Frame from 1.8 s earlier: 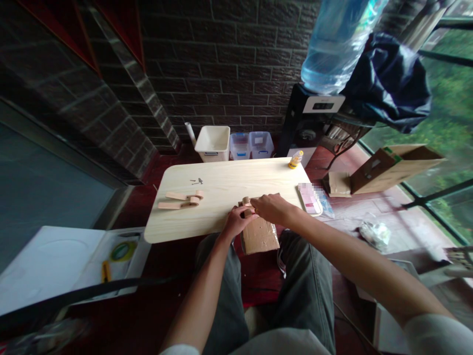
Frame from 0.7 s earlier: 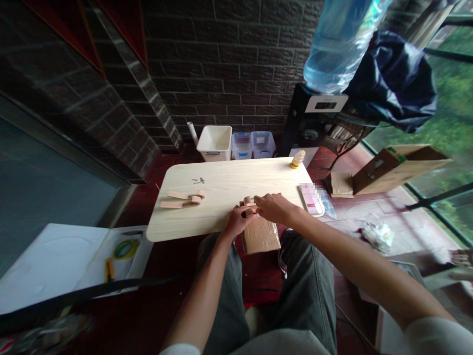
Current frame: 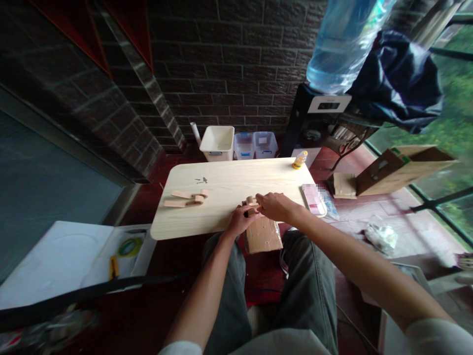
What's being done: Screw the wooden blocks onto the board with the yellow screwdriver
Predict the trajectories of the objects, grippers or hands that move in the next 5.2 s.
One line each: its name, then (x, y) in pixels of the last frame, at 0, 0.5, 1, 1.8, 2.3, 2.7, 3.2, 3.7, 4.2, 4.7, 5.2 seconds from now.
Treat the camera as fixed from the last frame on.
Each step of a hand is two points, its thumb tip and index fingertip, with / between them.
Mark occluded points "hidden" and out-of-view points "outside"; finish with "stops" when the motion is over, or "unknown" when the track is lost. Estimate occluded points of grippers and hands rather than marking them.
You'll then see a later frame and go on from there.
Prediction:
yellow screwdriver: (259, 209) (260, 207) (261, 208) (264, 205) (264, 205) (266, 205) (264, 204) (259, 198) (262, 196) stops
right hand: (259, 209)/(260, 202) (257, 208)/(256, 204) (263, 203)/(256, 204) (268, 206)/(260, 199) (268, 208)/(259, 200) (268, 208)/(261, 202) (267, 207)/(260, 200) (264, 202)/(254, 198) stops

